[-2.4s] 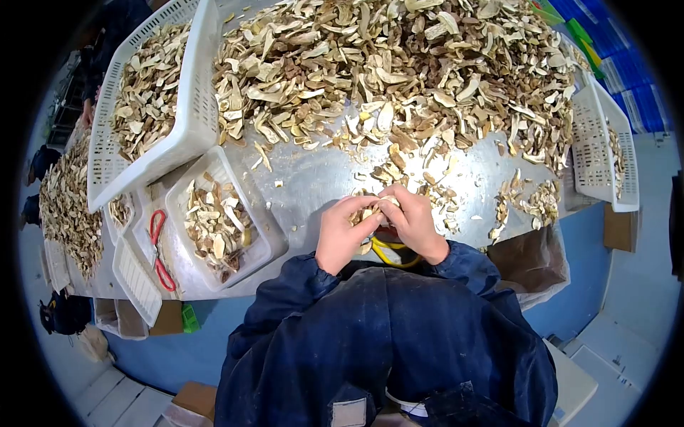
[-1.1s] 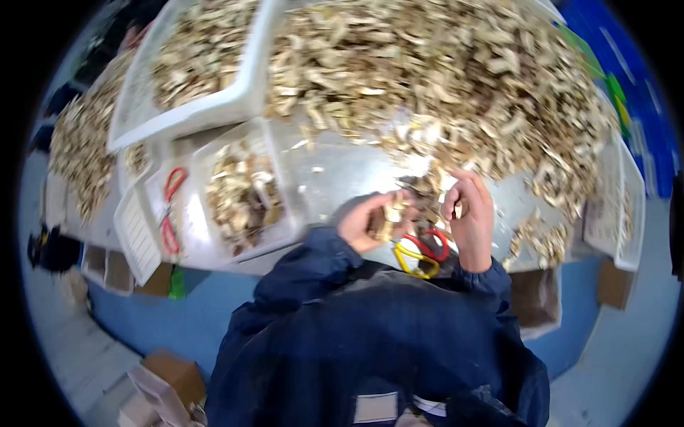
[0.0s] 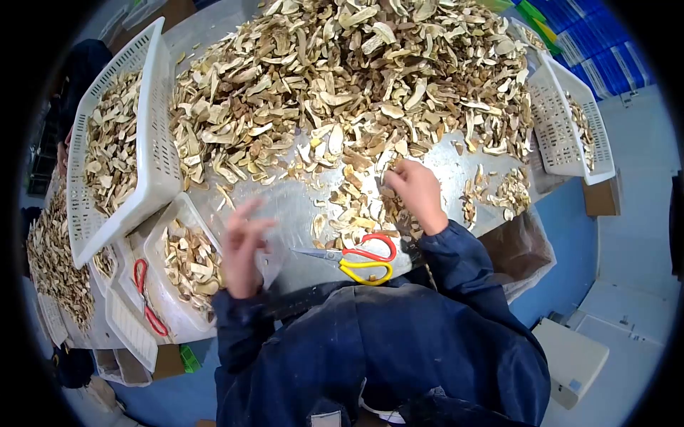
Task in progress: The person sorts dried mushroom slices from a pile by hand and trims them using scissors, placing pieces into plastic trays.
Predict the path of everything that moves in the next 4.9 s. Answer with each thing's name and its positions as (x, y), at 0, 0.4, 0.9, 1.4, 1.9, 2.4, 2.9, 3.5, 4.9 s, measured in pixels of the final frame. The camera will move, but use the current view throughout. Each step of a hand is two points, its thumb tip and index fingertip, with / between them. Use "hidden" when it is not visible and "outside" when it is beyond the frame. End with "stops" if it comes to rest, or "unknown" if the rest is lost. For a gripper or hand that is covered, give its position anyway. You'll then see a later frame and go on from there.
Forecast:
handful of dried mushroom slices: hidden hidden hidden hidden (344, 205) (313, 225) (320, 228) (321, 228) (316, 239)
left hand: (258, 227)/(258, 205) (361, 213)/(363, 192) (380, 237)/(382, 205) (332, 201)/(344, 201) (323, 190)/(339, 177) (310, 198)/(316, 206) (316, 204)/(325, 194) (317, 202)/(331, 196) (312, 217)/(323, 209)
right hand: (389, 175)/(399, 176) (383, 201)/(382, 207) (413, 170)/(418, 170) (362, 169)/(368, 159) (370, 199)/(374, 180) (387, 165)/(383, 159) (386, 156)/(383, 149) (379, 146)/(379, 139) (360, 179)/(356, 170)

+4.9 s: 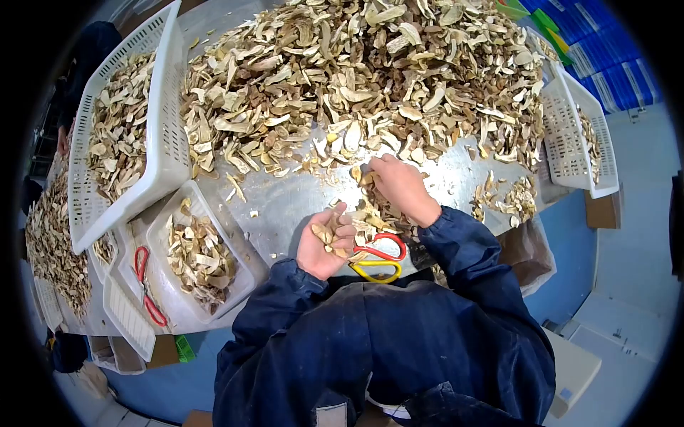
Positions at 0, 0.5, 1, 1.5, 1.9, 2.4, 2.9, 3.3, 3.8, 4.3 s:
handful of dried mushroom slices: (330, 236) (333, 231) (346, 236) (354, 234) (348, 234) (332, 234) (337, 235) (328, 224) (331, 234) (337, 236)
white mushroom slice: hidden hidden (369, 195) (352, 206) (347, 205) (324, 204) hidden hidden hidden hidden
left hand: (327, 213)/(339, 205) (325, 209)/(338, 200) (352, 206)/(359, 200) (357, 206)/(357, 195) (348, 205)/(352, 199) (331, 202)/(338, 204) (336, 204)/(345, 203) (321, 200)/(329, 191) (330, 206)/(339, 205) (338, 208)/(345, 208)
right hand: (376, 177)/(372, 168) (391, 138)/(397, 133) (370, 184)/(373, 188) (368, 208)/(367, 208) (365, 209)/(363, 213) (380, 148)/(375, 138) (380, 161)/(384, 152) (377, 158)/(382, 150) (376, 189)/(378, 186) (404, 158)/(413, 160)

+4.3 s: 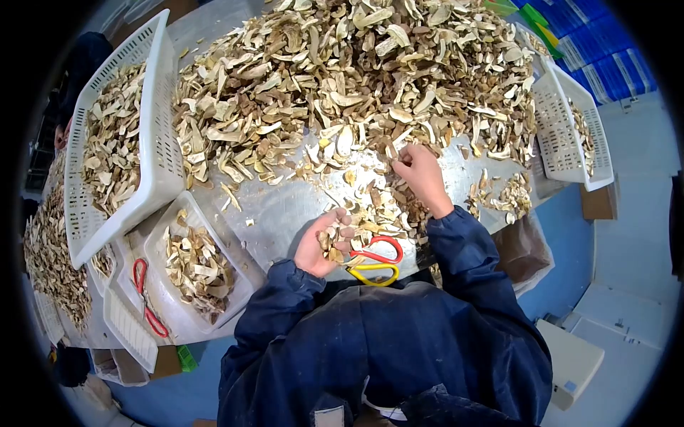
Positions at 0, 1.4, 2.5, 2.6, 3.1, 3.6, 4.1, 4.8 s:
scissors with red and yellow handles: (354, 259) (352, 253) (378, 270) (377, 272) (378, 267) (428, 241) (509, 257) (524, 274)
handful of dried mushroom slices: (333, 241) (296, 257) (318, 285) (317, 286) (261, 283) hidden hidden hidden
long pale mushroom slice: hidden (289, 221) (330, 261) (329, 262) (264, 263) hidden hidden hidden
small heap of mushroom scraps: hidden (374, 211) (374, 211) (374, 211) (374, 211) (374, 211) (413, 211) (487, 196)
left hand: (333, 214)/(340, 213) (294, 233)/(303, 226) (329, 268)/(329, 266) (329, 269)/(329, 268) (265, 271)/(270, 265) (242, 257)/(216, 224) (411, 257)/(420, 212) (490, 191)/(496, 186)
right hand: (396, 161)/(406, 162) (380, 268)/(368, 238) (379, 296)/(378, 263) (379, 295)/(377, 259) (374, 291)/(377, 262) (416, 258)/(421, 242) (506, 258)/(499, 243) (527, 275)/(521, 262)

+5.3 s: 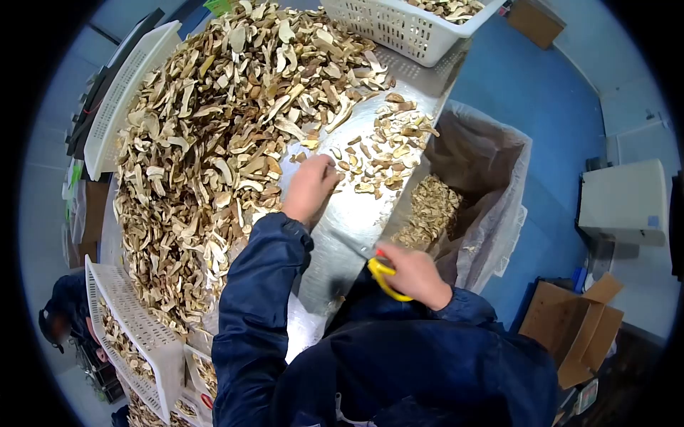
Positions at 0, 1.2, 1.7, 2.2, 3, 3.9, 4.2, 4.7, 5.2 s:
scissors with red and yellow handles: (374, 259) (313, 286) stops
handful of dried mushroom slices: hidden hidden hidden hidden hidden hidden (275, 294) (271, 313) (257, 324)
left hand: (336, 174)/(330, 168) (272, 287)/(283, 295) (272, 292)/(282, 299) (274, 294)/(283, 301) (264, 301)/(273, 307) (262, 306)/(273, 312) (260, 284)/(274, 275) (261, 291)/(262, 289) (244, 306)/(242, 306)
right hand: (377, 272)/(380, 246) (372, 173)/(371, 167) (400, 141)/(400, 136) (388, 135)/(389, 134) (367, 148)/(376, 148) (331, 150)/(342, 142) (262, 260)/(269, 258) (290, 200)/(291, 193) (279, 216)/(286, 208)

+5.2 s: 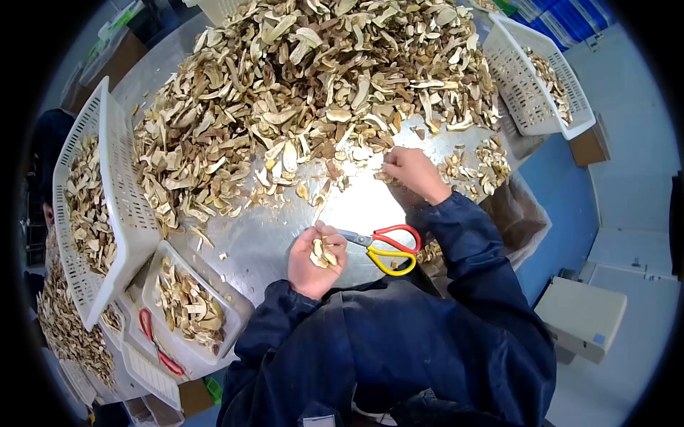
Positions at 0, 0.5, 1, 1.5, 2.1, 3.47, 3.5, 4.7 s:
handful of dried mushroom slices: (322, 253) (313, 269) (321, 253) (316, 254) (312, 248) (284, 313) (284, 312) (274, 247)
left hand: (314, 228)/(318, 226) (299, 236)/(298, 237) (311, 229)/(326, 219) (305, 233)/(315, 230) (297, 231)/(310, 217) (273, 293)/(281, 294) (273, 292)/(282, 293) (260, 230)/(265, 220)
right hand: (388, 165)/(393, 162) (387, 146)/(390, 141) (378, 194)/(382, 201) (357, 153)/(363, 154) (349, 164)/(358, 160) (330, 285)/(329, 281) (329, 278)/(329, 274) (275, 178)/(269, 173)

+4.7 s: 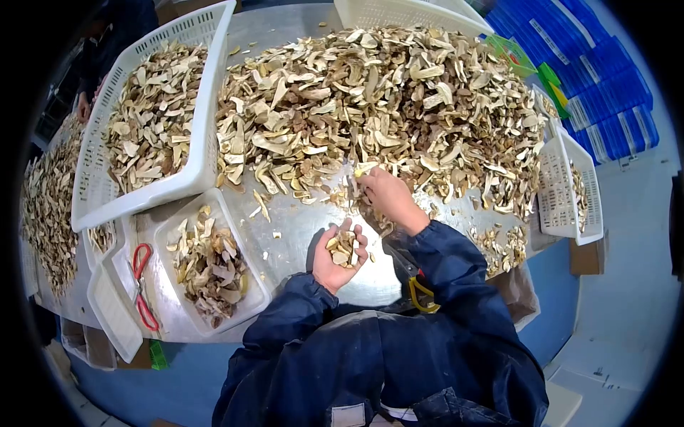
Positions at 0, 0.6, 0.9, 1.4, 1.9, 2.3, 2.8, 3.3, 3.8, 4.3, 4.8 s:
handful of dried mushroom slices: (343, 248) (333, 244) (334, 244) (254, 270) hidden hidden hidden hidden hidden hidden hidden
small curved mushroom piece: hidden hidden hidden hidden (337, 244) (357, 250) (348, 250) (338, 253) stops
left hand: (336, 227)/(347, 220) (321, 224)/(333, 209) (322, 225)/(333, 218) (228, 256)/(239, 246) (331, 251)/(324, 228) (364, 255)/(364, 250) (350, 241)/(352, 245) (338, 228)/(344, 236) (338, 228)/(352, 229) stops
right hand: (366, 189)/(361, 182) (352, 198)/(357, 198) (335, 189)/(349, 187) (362, 189)/(357, 171) (346, 236)/(349, 224) (369, 247)/(372, 252) (389, 214)/(384, 214) (431, 182)/(429, 182) (415, 200)/(415, 208) (408, 205)/(411, 204) (403, 207)/(400, 212)

